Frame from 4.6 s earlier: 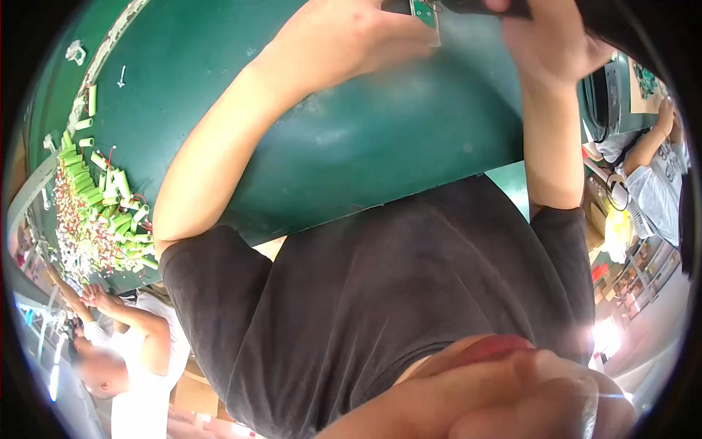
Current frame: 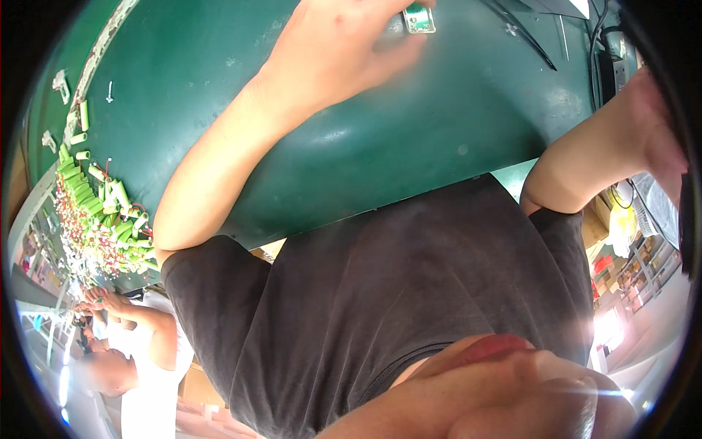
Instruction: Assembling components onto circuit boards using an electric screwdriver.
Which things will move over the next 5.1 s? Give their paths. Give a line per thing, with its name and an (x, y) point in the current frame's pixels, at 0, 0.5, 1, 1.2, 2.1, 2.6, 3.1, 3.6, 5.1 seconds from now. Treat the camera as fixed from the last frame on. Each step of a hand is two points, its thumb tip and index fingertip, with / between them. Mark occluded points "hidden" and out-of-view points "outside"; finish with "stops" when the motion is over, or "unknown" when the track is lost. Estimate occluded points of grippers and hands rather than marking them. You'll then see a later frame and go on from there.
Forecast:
black electric screwdriver: hidden hidden (600, 51) (610, 54) outside (551, 1) (563, 12) hidden hidden
green circuit board in clear housing: (418, 14) (419, 1) outside (409, 10) (416, 19) (419, 23) (420, 25) (419, 28) hidden
left hand: (428, 38)/(436, 7) outside (410, 16)/outside (409, 38)/outside unknown

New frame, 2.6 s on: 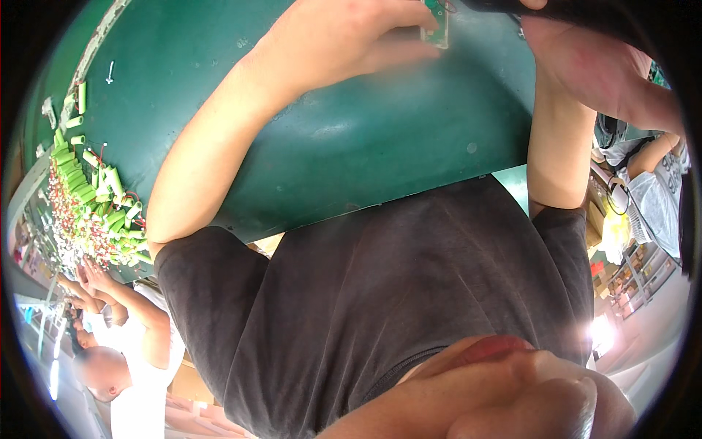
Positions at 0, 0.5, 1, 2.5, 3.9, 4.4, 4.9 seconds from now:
black electric screwdriver: (576, 11) (586, 22) hidden hidden hidden hidden (556, 16)
left hand: (421, 45)/(431, 24) (435, 50)/(439, 27) (439, 53)/(447, 35) unknown

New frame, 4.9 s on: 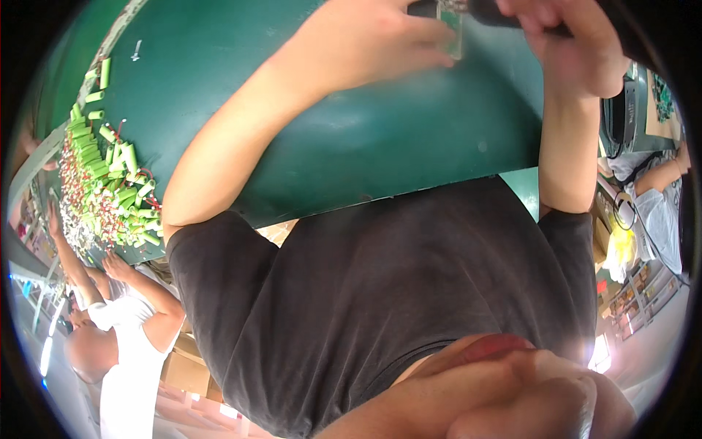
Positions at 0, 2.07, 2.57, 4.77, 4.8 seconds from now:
black electric screwdriver: (554, 19) (598, 36) (564, 22) (612, 38) (608, 36)
left hand: (440, 57)/(441, 34) (438, 42)/(454, 14) (437, 50)/(446, 23) (465, 25)/outside (465, 25)/outside

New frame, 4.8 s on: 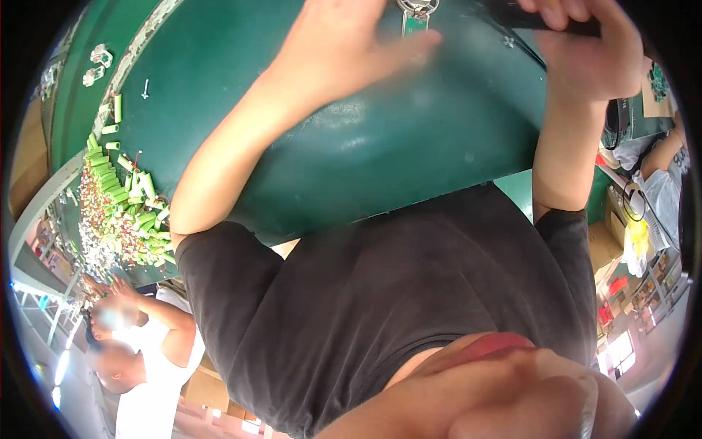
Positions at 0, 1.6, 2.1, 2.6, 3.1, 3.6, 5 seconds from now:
black electric screwdriver: (559, 19) (559, 3) (543, 2) (527, 3) (512, 4) outside (586, 21)
left hand: (433, 40)/outside outside outside (419, 54)/(418, 38) (432, 52)/(432, 34) (428, 51)/(427, 32) (441, 57)/(439, 33)

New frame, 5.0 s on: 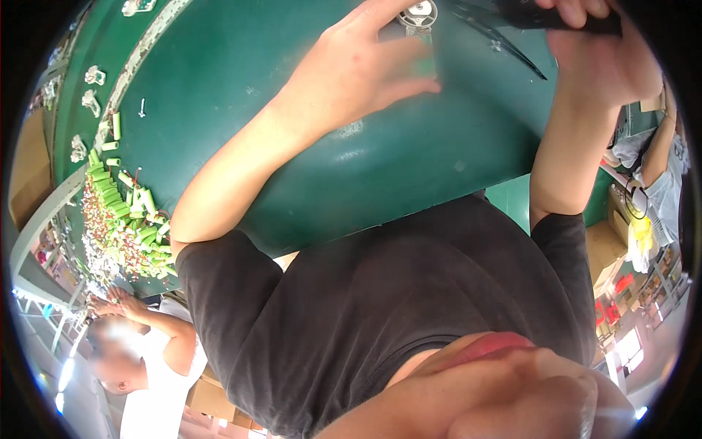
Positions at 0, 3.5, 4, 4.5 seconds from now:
black electric screwdriver: (570, 18) hidden (530, 23) (476, 20)
left hand: (427, 67)/(423, 42) (420, 63)/(419, 33) (417, 71)/(411, 50) (416, 73)/(409, 56)

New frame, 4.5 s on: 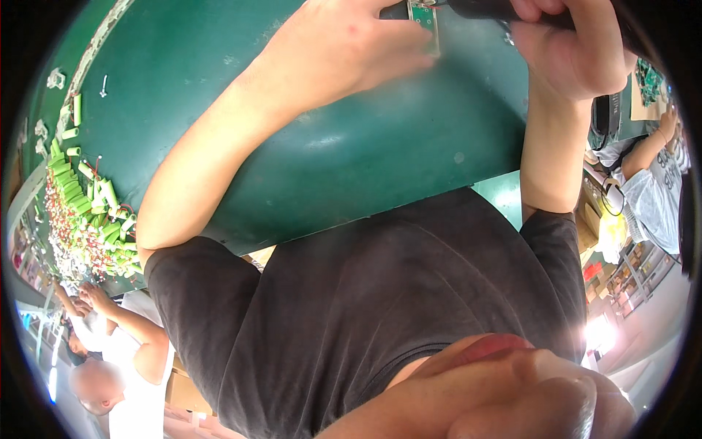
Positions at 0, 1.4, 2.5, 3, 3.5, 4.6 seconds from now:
black electric screwdriver: (537, 11) outside hidden (559, 17) (536, 11) outside
green circuit board in clear housing: hidden hidden outside (423, 16) (418, 19) hidden

